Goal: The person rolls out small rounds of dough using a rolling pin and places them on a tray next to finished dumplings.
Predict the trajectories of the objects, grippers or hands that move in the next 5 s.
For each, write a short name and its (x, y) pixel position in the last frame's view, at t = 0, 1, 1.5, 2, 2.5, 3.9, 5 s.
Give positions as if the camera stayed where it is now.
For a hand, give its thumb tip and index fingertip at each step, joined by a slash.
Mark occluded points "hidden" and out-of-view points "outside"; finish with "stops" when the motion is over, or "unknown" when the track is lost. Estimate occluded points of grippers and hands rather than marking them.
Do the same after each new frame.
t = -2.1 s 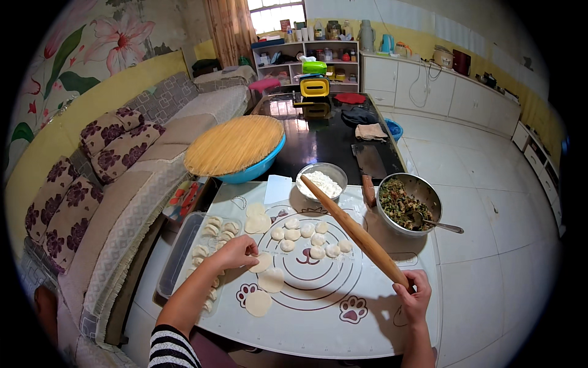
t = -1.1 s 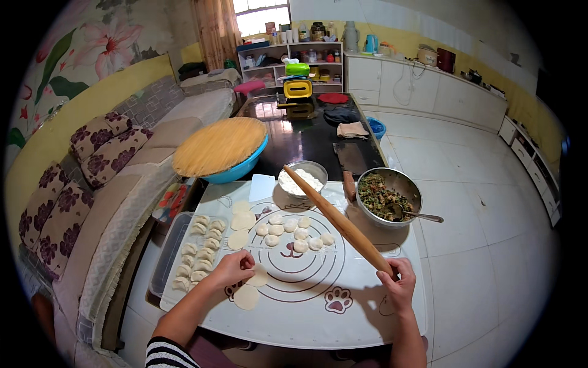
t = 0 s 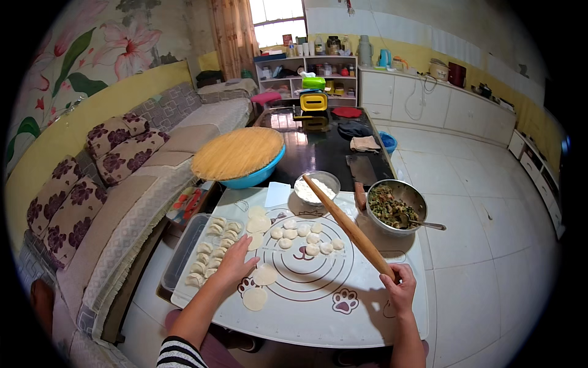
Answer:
small dough round: (312, 249) (312, 249) (312, 249) (312, 249) (312, 249) hidden (323, 313)
flat dumpling wrapper: (254, 241) (255, 228) (260, 242) stops
left hand: (258, 259)/(251, 246) (253, 227)/(250, 221) (256, 245)/(255, 235) (257, 280)/(253, 259) (269, 309)/(262, 278) (337, 324)/(339, 288) (324, 317)/(324, 299)

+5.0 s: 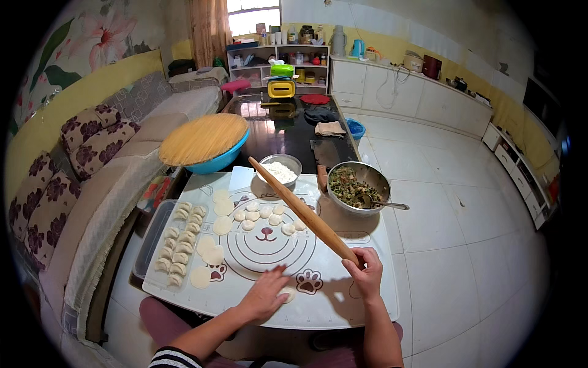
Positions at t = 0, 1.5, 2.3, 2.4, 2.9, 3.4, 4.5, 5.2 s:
wooden rolling pin: (306, 213) (306, 214) (295, 224) (291, 226) (298, 261) (319, 269) (306, 280) (305, 276)
small dough round: (287, 294) (282, 287) hidden hidden hidden (308, 293) (302, 283) (302, 283)
left hand: (289, 299)/(288, 280) (280, 293)/(275, 283) (300, 320)/(297, 283) (303, 318)/(297, 280) (309, 319)/(315, 286) (308, 317)/(310, 285) (274, 305)/(245, 274) (275, 299)/(245, 270)
right hand: (342, 260)/(349, 252) (343, 261)/(350, 252) (336, 265)/(343, 257) (334, 267)/(340, 258) (337, 279)/(342, 268) (359, 288)/(364, 277) (343, 278)/(348, 273) (337, 275)/(344, 267)

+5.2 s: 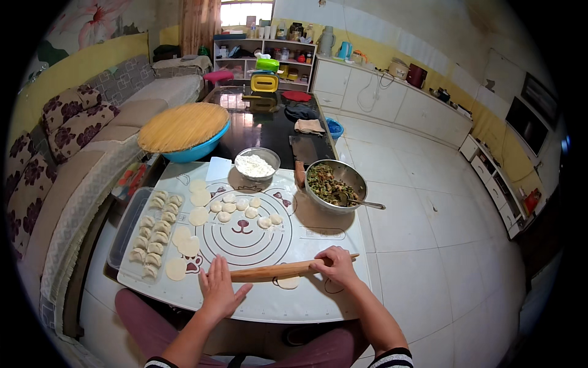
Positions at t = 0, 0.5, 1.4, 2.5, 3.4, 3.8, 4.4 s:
wooden rolling pin: (281, 270) (285, 283) (288, 281) (290, 284) (291, 274) (290, 271) (288, 257)
left hand: (252, 292)/(222, 262) (252, 308)/(227, 274) (255, 301)/(232, 266) (253, 306)/(237, 269) (250, 291)/(236, 257) (249, 287)/(235, 254) (251, 267)/(234, 240)
right hand: (314, 269)/(320, 262) (322, 280)/(328, 272) (323, 284)/(330, 274) (330, 286)/(336, 275) (325, 279)/(332, 270) (323, 279)/(329, 268) (319, 264)/(326, 255)

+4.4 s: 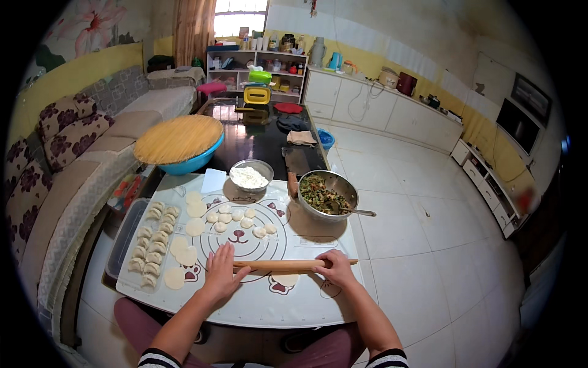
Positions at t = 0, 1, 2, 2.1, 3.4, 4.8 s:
small dough round: (285, 277) (278, 283) (269, 277) stops
left hand: (247, 275)/(230, 250) (271, 307)/(269, 285) (243, 287)/(217, 259) (244, 284)/(219, 256) (247, 281)/(227, 254) (250, 283)/(226, 252)
right hand: (314, 271)/(319, 262) (330, 285)/(335, 276) (311, 280)/(316, 269) (310, 277)/(316, 267) (319, 279)/(322, 270) (324, 276)/(329, 268)

